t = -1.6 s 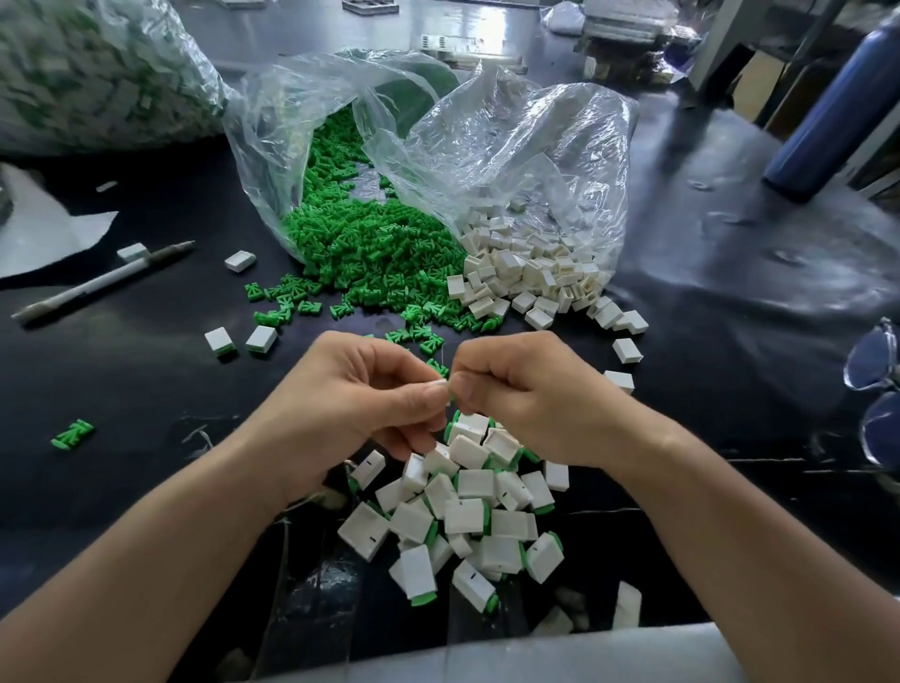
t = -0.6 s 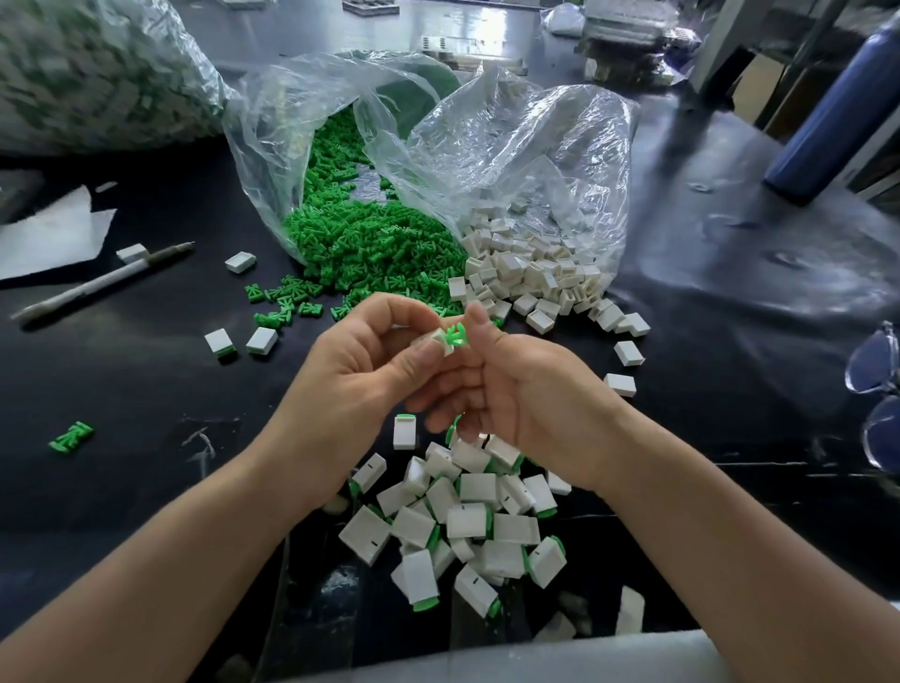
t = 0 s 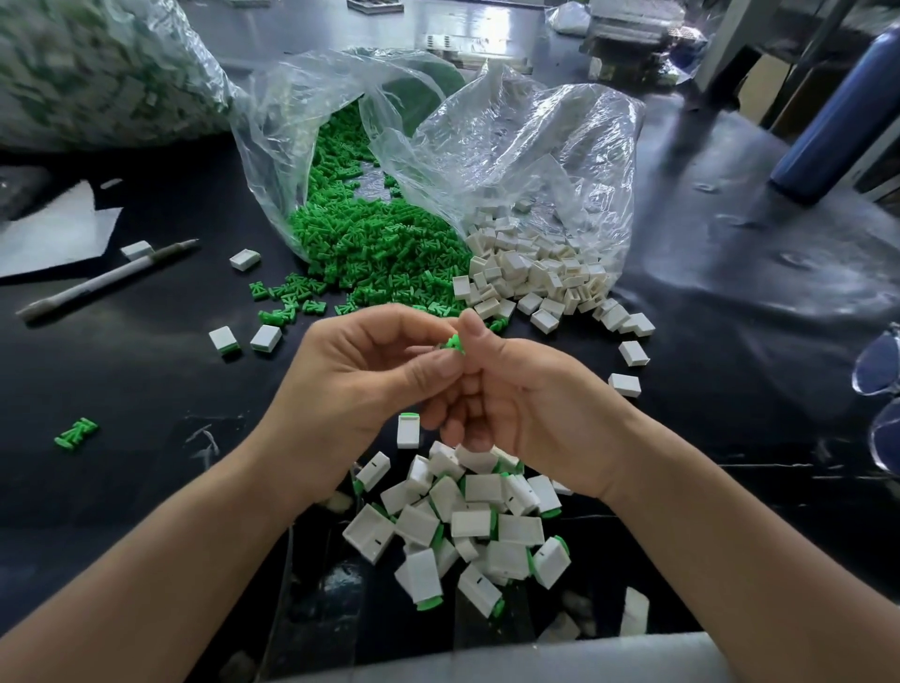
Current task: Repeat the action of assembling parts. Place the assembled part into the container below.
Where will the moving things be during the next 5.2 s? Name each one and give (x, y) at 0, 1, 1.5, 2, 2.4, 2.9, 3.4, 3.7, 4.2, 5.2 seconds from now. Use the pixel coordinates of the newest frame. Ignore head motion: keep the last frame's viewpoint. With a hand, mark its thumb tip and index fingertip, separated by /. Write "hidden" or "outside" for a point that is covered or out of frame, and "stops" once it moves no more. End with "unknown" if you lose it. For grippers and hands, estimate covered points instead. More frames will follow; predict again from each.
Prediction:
white plastic block: hidden hidden (446, 349) (453, 365) (455, 383) hidden hidden hidden (461, 369) hidden
green plastic clip: (454, 344) (454, 343) (454, 343) (453, 349) (454, 366) hidden hidden hidden (468, 352) hidden
left hand: (464, 371)/(477, 355) (469, 392)/(484, 364) (459, 369)/(488, 348) (466, 373)/(476, 341) (451, 374)/(482, 360) (458, 379)/(474, 347) (451, 378)/(453, 310) (451, 380)/(453, 312) (466, 367)/(486, 357) (423, 326)/(429, 335)
right hand: (444, 308)/(405, 391) (450, 343)/(411, 402) (461, 323)/(424, 388) (459, 337)/(441, 390) (450, 338)/(430, 413) (439, 344)/(432, 396) (432, 345)/(434, 398) (433, 348)/(436, 396) (472, 308)/(455, 401) (474, 326)/(469, 273)

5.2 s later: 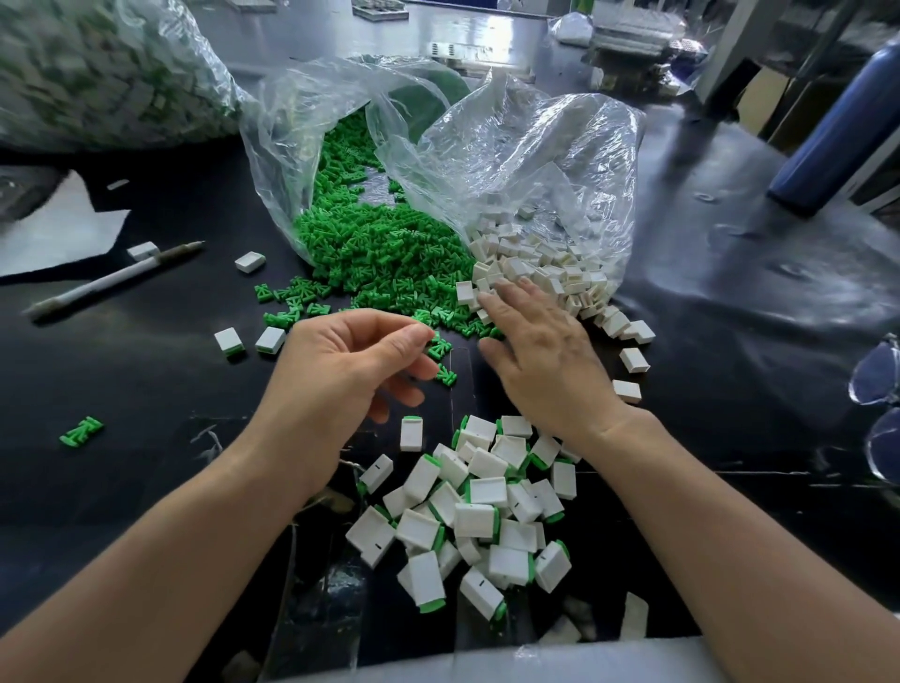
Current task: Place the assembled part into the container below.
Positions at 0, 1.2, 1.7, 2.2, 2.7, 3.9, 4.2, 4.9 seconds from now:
white plastic block: hidden (477, 339) (419, 344) (421, 343) (427, 345) (436, 365) (438, 367) (444, 405)
green plastic clip: (444, 375) (444, 375) (444, 375) (458, 377) (469, 345) (455, 366) (452, 367) hidden
left hand: (428, 330)/(434, 339) (433, 346)/(437, 326) (417, 350)/(429, 323) (428, 355)/(431, 332) (442, 354)/(436, 348) (453, 373)/(456, 359) (457, 384)/(459, 375) (461, 419)/(458, 419)
right hand: (477, 331)/(473, 278) (485, 337)/(475, 292) (451, 357)/(436, 345) (446, 384)/(451, 364) (463, 340)/(469, 339) (455, 360)/(461, 390) (456, 362)/(458, 392) (467, 397)/(471, 413)

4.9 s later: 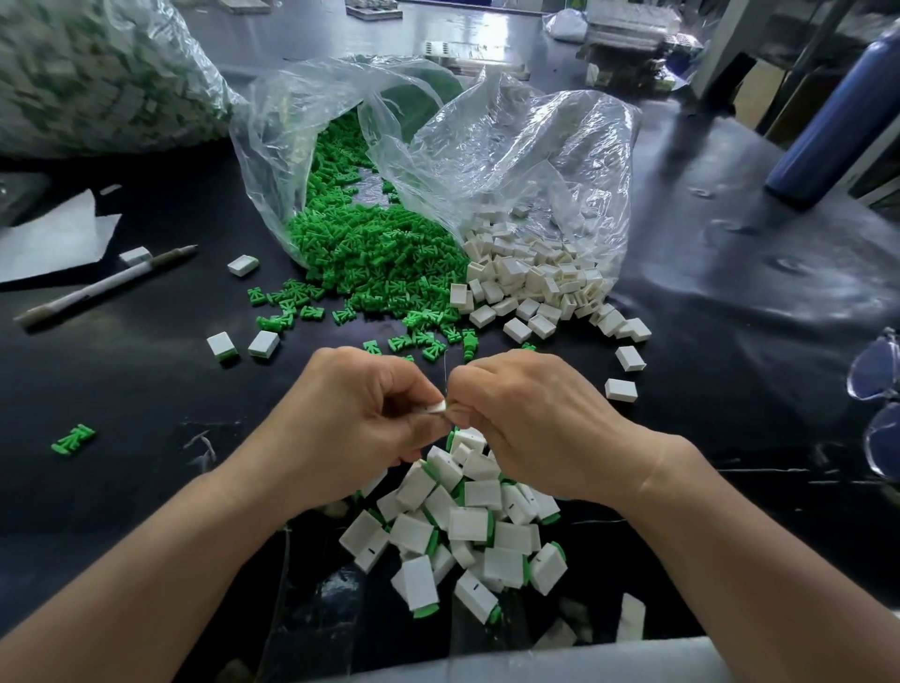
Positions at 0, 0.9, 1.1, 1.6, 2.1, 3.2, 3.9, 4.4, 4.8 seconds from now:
white plastic block: (437, 407) (452, 363) (445, 366) hidden hidden hidden hidden (431, 369) (476, 447)
green plastic clip: hidden (466, 362) (463, 369) (458, 361) (454, 354) hidden hidden (442, 351) (496, 432)
left hand: (454, 421)/(452, 421) (459, 387)/(475, 344) (459, 387)/(479, 351) (462, 395)/(482, 365) (459, 374)/(478, 340) (445, 379)/(476, 369) (443, 386)/(477, 370) (438, 359)/(461, 348) (496, 433)/(501, 411)
right hand: (461, 399)/(465, 414) (461, 314)/(409, 378) (454, 321)/(374, 340) (447, 342)/(429, 424) (453, 341)/(401, 410) (441, 365)/(420, 403) (421, 360)/(420, 392) (462, 320)/(445, 397) (523, 307)/(523, 297)

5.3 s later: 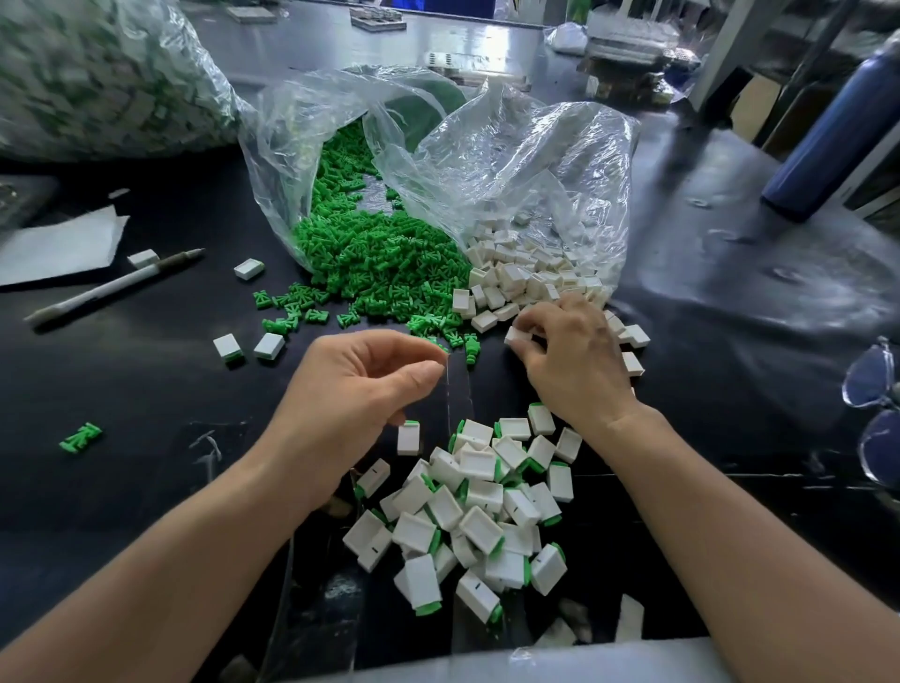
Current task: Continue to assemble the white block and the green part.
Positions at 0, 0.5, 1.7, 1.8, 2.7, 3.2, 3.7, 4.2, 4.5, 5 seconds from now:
white plastic block: (516, 338) (433, 361) (414, 347) (415, 347) (425, 359) (420, 357) (420, 359) (420, 362) (424, 365) (429, 363)
green plastic clip: hidden hidden hidden hidden (466, 352) (448, 344) (444, 353) (448, 351) (444, 358) (448, 364)
left hand: (444, 368)/(456, 361) (436, 365)/(439, 351) (417, 362)/(423, 333) (417, 363)/(423, 332) (438, 371)/(439, 352) (443, 372)/(448, 350) (442, 371)/(451, 360) (455, 382)/(456, 359) (460, 383)/(463, 365) (455, 386)/(458, 369)
right hand: (509, 329)/(512, 315) (427, 367)/(432, 350) (431, 389)/(420, 364) (433, 385)/(421, 365) (465, 316)/(481, 363) (454, 335)/(448, 353) (440, 352)/(439, 358) (449, 347)/(450, 350) (441, 357)/(444, 358) (451, 363)/(459, 391)

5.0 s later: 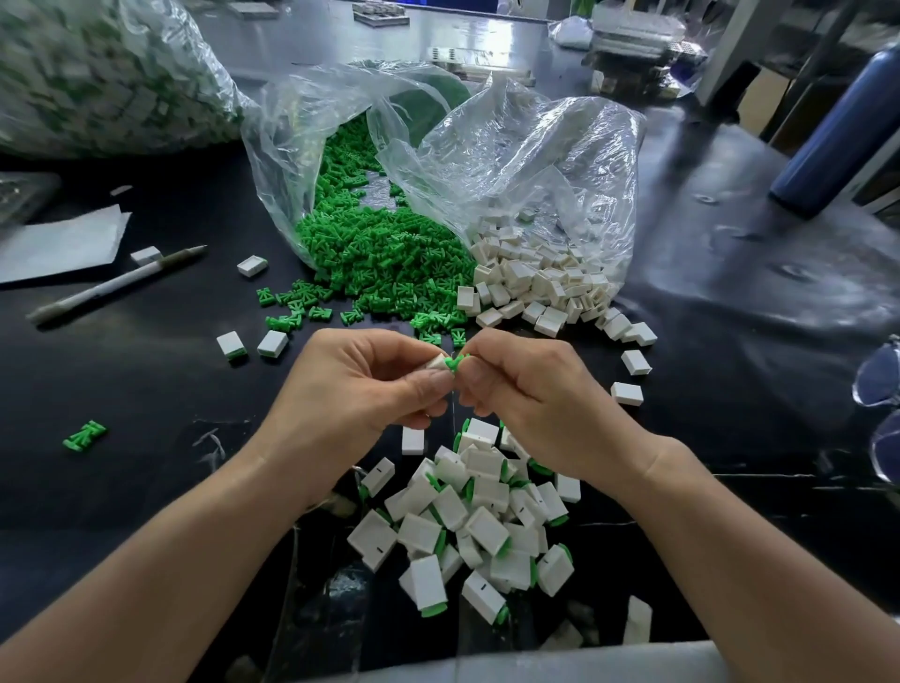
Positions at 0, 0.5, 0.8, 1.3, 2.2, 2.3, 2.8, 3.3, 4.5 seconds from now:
white plastic block: (437, 363) (440, 394) (445, 387) (448, 361) hidden hidden hidden hidden hidden
green plastic clip: (453, 362) (454, 392) (457, 384) (466, 359) (455, 356) (453, 360) hidden hidden hidden
left hand: (461, 385)/(463, 367) (456, 405)/(462, 397) (473, 404)/(467, 399) (459, 391)/(471, 360) (463, 374)/(486, 355) (470, 377)/(497, 359) (455, 373)/(483, 359) (461, 392)/(484, 356) (454, 377)/(487, 356)
right hand: (456, 361)/(464, 390) (459, 387)/(481, 406) (460, 386)/(473, 404) (469, 306)/(405, 378) (458, 340)/(416, 402) (456, 343)/(437, 411) (456, 350)/(441, 400) (440, 363)/(408, 372) (444, 347)/(396, 357)

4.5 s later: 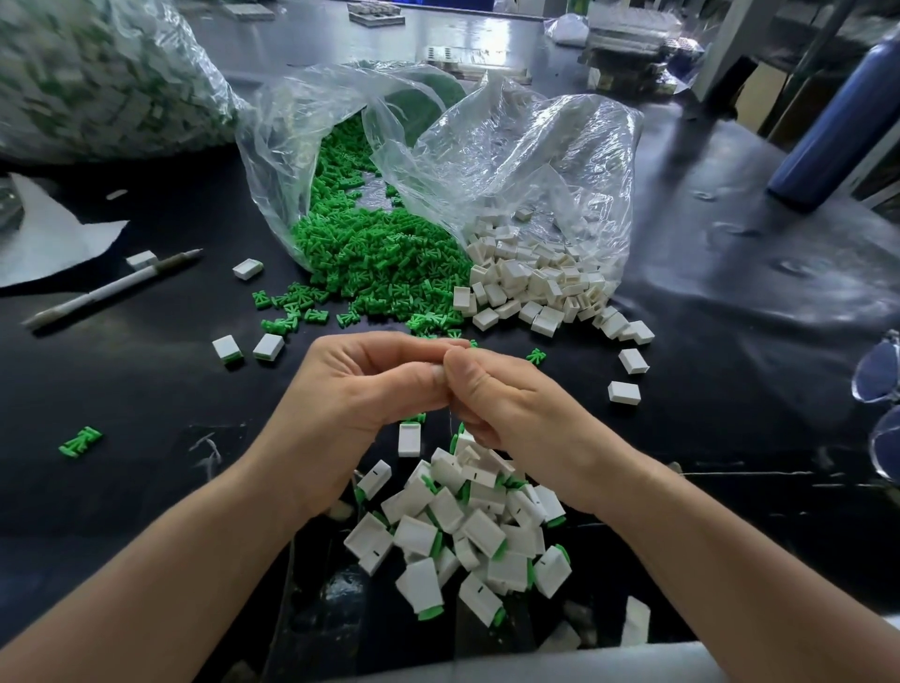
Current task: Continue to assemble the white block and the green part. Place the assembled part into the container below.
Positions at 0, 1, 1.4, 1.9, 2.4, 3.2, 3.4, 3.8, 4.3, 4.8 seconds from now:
white plastic block: (485, 320) (485, 320) (485, 320) (506, 346) (445, 366) (409, 352) (411, 361) (399, 357) (415, 351) (427, 363)
green plastic clip: hidden (473, 351) (473, 351) (473, 351) (474, 353) (475, 356) (484, 352) (470, 345) (457, 349) (453, 357)
green plastic clip: (416, 420) (416, 420) (416, 420) (422, 414) (434, 402) (422, 417) stops
left hand: (449, 379)/(482, 357) (427, 365)/(437, 362) (417, 408)/(432, 391) (420, 399)/(431, 397) (445, 363)/(442, 336) (424, 359)/(430, 336) (426, 371)/(433, 351) (423, 353)/(420, 343) (432, 362)/(432, 351) (441, 375)/(451, 356)
right hand: (439, 349)/(392, 359) (533, 307)/(526, 297) (478, 331)/(461, 290) (516, 341)/(488, 308) (446, 367)/(439, 330) (467, 355)/(463, 334) (483, 326)/(478, 336) (474, 342)/(467, 336) (455, 349)/(450, 342) (451, 354)/(448, 349)

